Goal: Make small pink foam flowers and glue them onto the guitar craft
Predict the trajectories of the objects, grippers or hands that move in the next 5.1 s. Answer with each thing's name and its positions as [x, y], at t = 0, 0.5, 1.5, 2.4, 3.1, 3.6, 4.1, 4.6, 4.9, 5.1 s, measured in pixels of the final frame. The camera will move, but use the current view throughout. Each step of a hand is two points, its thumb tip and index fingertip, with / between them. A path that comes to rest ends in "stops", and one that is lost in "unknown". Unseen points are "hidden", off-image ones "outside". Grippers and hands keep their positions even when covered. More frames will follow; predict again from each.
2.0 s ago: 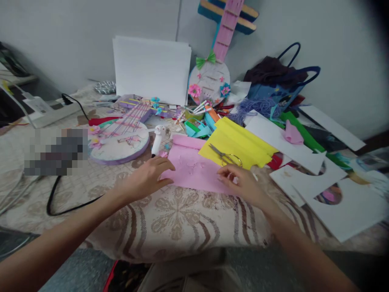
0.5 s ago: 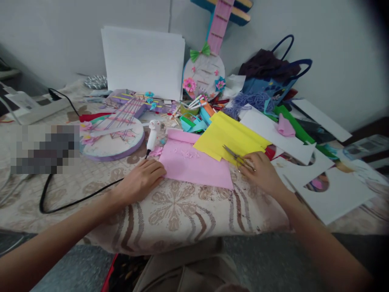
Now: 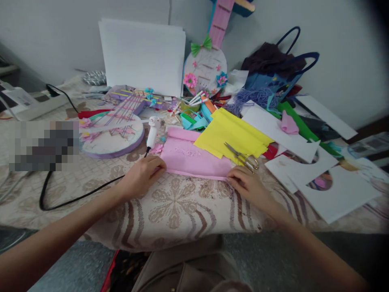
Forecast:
gold-handled scissors: [243, 157] [243, 157] [243, 157] [243, 157] [243, 157] [243, 157] [243, 157] [242, 157] [244, 153] [258, 150]
left hand: [165, 169]/[165, 171] [164, 166]/[165, 165] [161, 167]/[164, 154] [174, 178]/[185, 176] [153, 180]/[169, 173] [150, 173]/[164, 163] [222, 178]/[229, 183] [218, 177]/[234, 182] [218, 179]/[236, 190] [217, 177]/[238, 186]
right hand: [229, 178]/[228, 182] [226, 176]/[229, 182] [228, 177]/[228, 175] [191, 201]/[185, 180] [227, 205]/[222, 183] [235, 201]/[224, 184] [234, 199]/[224, 186] [246, 160]/[249, 156] [245, 156]/[249, 155] [256, 156]/[258, 151]

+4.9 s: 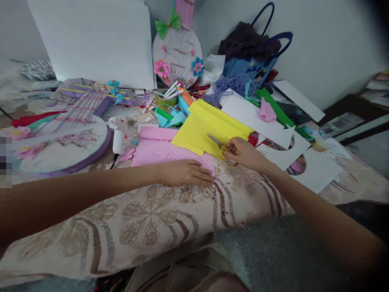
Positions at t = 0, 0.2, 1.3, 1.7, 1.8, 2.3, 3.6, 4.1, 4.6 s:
gold-handled scissors: [224, 148] [237, 144] [241, 189] [242, 188] [242, 187] [241, 186] [243, 182] [238, 185] [235, 185]
left hand: [197, 181]/[216, 191] [195, 180]/[218, 186] [197, 180]/[216, 179] [198, 180]/[216, 176] [198, 180]/[217, 176] [198, 180]/[216, 177] [199, 180]/[216, 177] [199, 181]/[217, 180] [199, 182]/[215, 180]
right hand: [224, 152]/[229, 150] [235, 151]/[237, 145] [241, 198]/[247, 191] [247, 197]/[254, 192] [248, 197]/[254, 191] [245, 195]/[251, 188] [247, 194]/[254, 187] [243, 196]/[248, 188] [240, 197]/[245, 187]

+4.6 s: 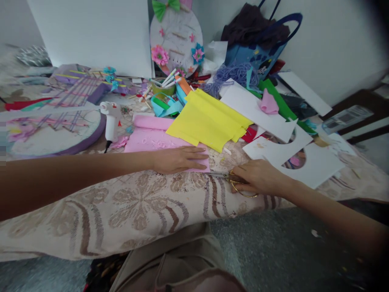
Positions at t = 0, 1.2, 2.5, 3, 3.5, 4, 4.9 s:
gold-handled scissors: [229, 177] [232, 177] [224, 177] [221, 178] [216, 177] stops
right hand: [232, 188]/[239, 179] [234, 191]/[241, 180] [225, 185]/[233, 178] [223, 188]/[231, 177] [218, 186]/[225, 176] [219, 185]/[225, 175] [215, 187]/[221, 174]

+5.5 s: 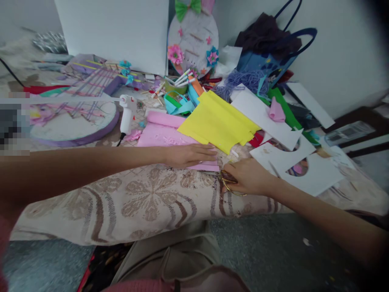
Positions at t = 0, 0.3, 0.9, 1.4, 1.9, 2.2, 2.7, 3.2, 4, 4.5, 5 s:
gold-handled scissors: [222, 178] [221, 178] [219, 175] [217, 175] [214, 175] [213, 174] [210, 173] [208, 173] [203, 173] [203, 171] [198, 171]
left hand: [203, 165]/[219, 163] [193, 160]/[209, 163] [184, 166]/[199, 169] stops
right hand: [224, 185]/[230, 176] [223, 187]/[229, 176] [221, 185]/[227, 174] [219, 182]/[226, 174] [216, 187]/[223, 176] [214, 186]/[221, 175] [211, 187]/[219, 174] [209, 184]/[217, 173] [204, 183]/[212, 172] [203, 183]/[211, 172] [200, 182]/[208, 171]

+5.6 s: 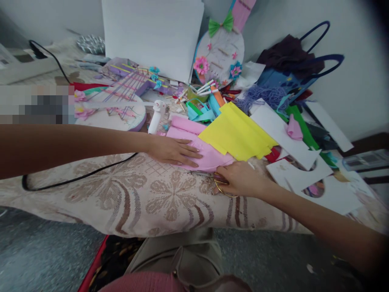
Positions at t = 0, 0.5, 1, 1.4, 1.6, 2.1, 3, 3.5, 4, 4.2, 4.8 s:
gold-handled scissors: [216, 178] [208, 179] [204, 177] [201, 176] [201, 176] [201, 177] [190, 173] [188, 172] [181, 170] [182, 170] [174, 173]
pink craft sheet with a rolled end: [194, 148] [193, 146] [192, 146] [192, 145] [191, 144] [189, 145] [183, 144] stops
left hand: [183, 166]/[197, 169] [183, 167]/[197, 170] [182, 166]/[197, 171] [181, 165]/[197, 170] [181, 165]/[197, 169] [164, 157]/[181, 164] stops
right hand: [215, 187]/[222, 179] [207, 187]/[216, 177] [204, 188]/[214, 176] [201, 185]/[211, 175] [201, 185]/[211, 175] [200, 187]/[210, 175] [190, 184]/[201, 173] [189, 183]/[199, 172] [184, 178]/[193, 170] [184, 178]/[193, 170] [177, 185]/[187, 174]

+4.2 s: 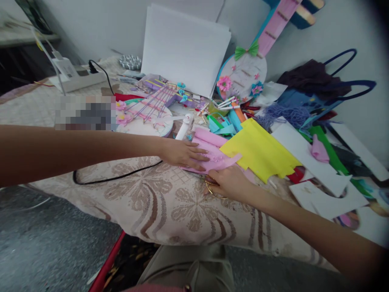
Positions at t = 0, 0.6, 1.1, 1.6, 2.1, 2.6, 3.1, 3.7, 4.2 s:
gold-handled scissors: [206, 180] [199, 182] [251, 175] [241, 146] [248, 156] [248, 156] [248, 156] [248, 156] [241, 154]
pink craft sheet with a rolled end: [211, 157] [211, 157] [220, 166] stops
narrow pink strip: hidden hidden [226, 175] [223, 167] [233, 123] [228, 128] [226, 145] [229, 145] [218, 148]
left hand: [187, 166]/[203, 175] [188, 166]/[204, 174] [203, 171]/[204, 168] [200, 163]/[197, 165] [229, 131]/[223, 137] [224, 138]/[218, 143] [214, 142]/[210, 144] [225, 152]/[218, 153] [220, 148]/[215, 149]
right hand: [206, 189]/[214, 181] [199, 195]/[208, 185] [240, 178]/[248, 183] [235, 148]/[243, 154] [250, 146]/[248, 145] [223, 138]/[224, 144] [234, 140]/[235, 147] [240, 140]/[230, 149] [239, 155]/[245, 157]

